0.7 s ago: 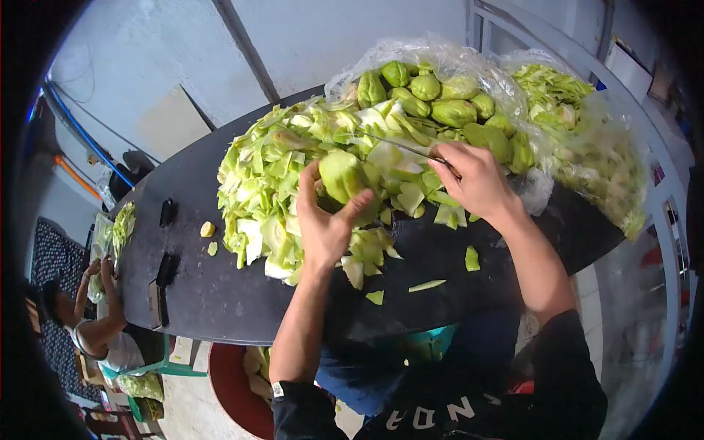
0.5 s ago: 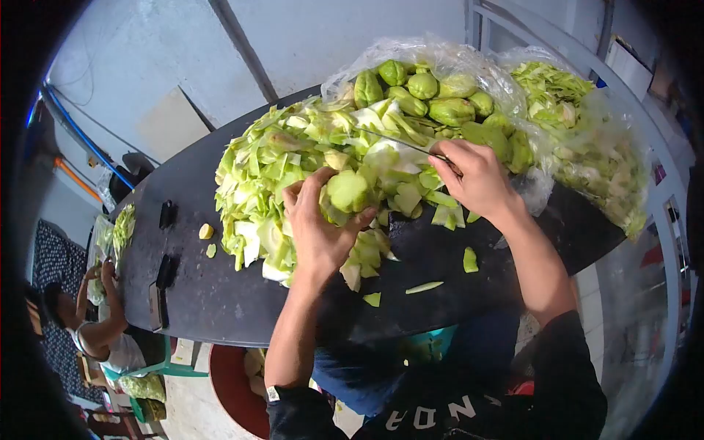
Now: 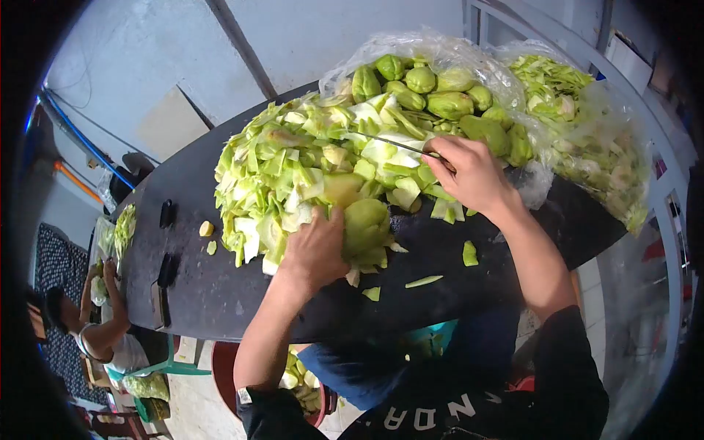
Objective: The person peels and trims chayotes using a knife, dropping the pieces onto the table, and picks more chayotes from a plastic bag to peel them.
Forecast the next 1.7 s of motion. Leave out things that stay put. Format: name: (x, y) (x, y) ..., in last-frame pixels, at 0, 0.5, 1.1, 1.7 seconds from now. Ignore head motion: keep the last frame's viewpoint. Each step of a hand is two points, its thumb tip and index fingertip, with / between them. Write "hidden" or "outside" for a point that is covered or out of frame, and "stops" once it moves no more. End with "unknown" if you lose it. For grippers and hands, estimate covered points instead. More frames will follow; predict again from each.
broad-bladed kitchen knife: (403, 146) (390, 181) (365, 209) (360, 210)
green chayote: (365, 225) (369, 207) (355, 167) (351, 169)
left hand: (342, 261)/(335, 213) (370, 238)/(366, 176) (386, 200)/(341, 152) (390, 216)/(332, 160)
right hand: (428, 157)/(430, 150) (422, 191)/(411, 176) (393, 214)/(379, 207) (391, 213)/(378, 203)

